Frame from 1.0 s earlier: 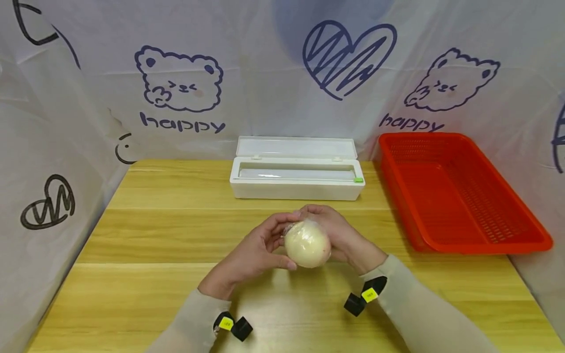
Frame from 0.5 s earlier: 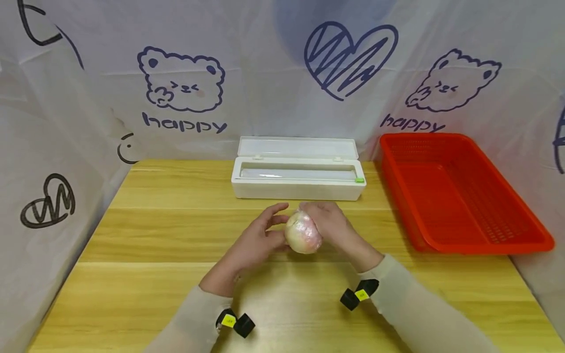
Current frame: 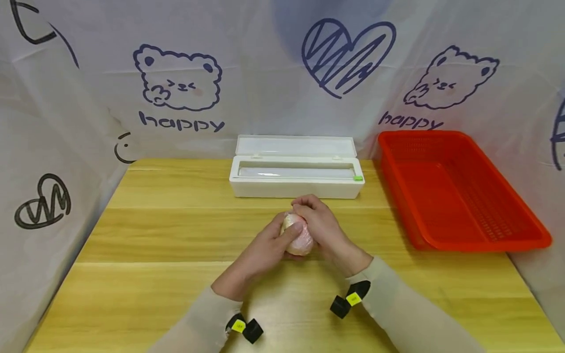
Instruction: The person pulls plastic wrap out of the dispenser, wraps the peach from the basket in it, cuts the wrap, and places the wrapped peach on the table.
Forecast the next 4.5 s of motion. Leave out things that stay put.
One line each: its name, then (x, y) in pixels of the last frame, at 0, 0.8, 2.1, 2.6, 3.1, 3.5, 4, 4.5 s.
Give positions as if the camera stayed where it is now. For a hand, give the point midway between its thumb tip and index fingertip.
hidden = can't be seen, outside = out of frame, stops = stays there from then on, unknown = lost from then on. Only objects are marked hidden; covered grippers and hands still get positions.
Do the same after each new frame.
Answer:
plastic-wrapped peach: (298, 234) (291, 229) (296, 225) (296, 220) stops
left hand: (299, 215) (284, 203) (291, 203) (291, 199) (291, 201) stops

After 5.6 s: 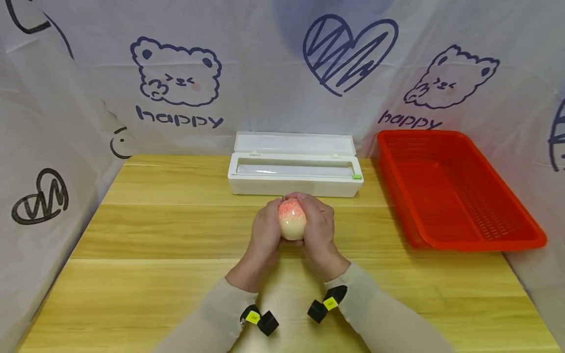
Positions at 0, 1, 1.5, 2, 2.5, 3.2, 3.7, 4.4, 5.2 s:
plastic-wrapped peach: (293, 220) (298, 212) (295, 218) (297, 210) (297, 219) (301, 207) (300, 212) (298, 217) (300, 219)
left hand: (285, 199) (285, 195) (288, 201) (288, 197) (293, 204) (298, 202) (299, 207) (296, 214) (297, 215)
right hand: (292, 194) (295, 186) (290, 195) (295, 187) (291, 195) (304, 179) (304, 187) (297, 190) (294, 196)

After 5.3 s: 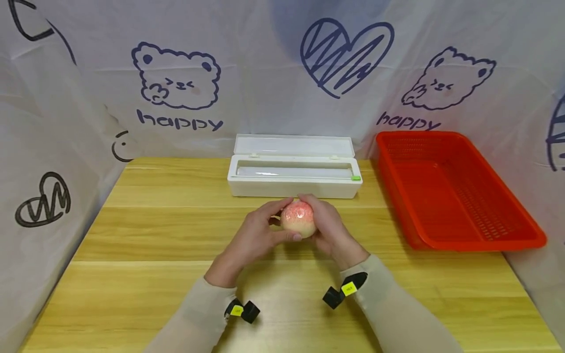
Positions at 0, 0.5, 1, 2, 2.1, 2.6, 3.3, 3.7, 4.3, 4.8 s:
left hand: (296, 215) (295, 214) (290, 204) (290, 198) (293, 198) (290, 209) (288, 215) stops
right hand: (293, 196) (293, 193) (297, 186) (297, 190) (298, 187) (292, 210) (295, 216) stops

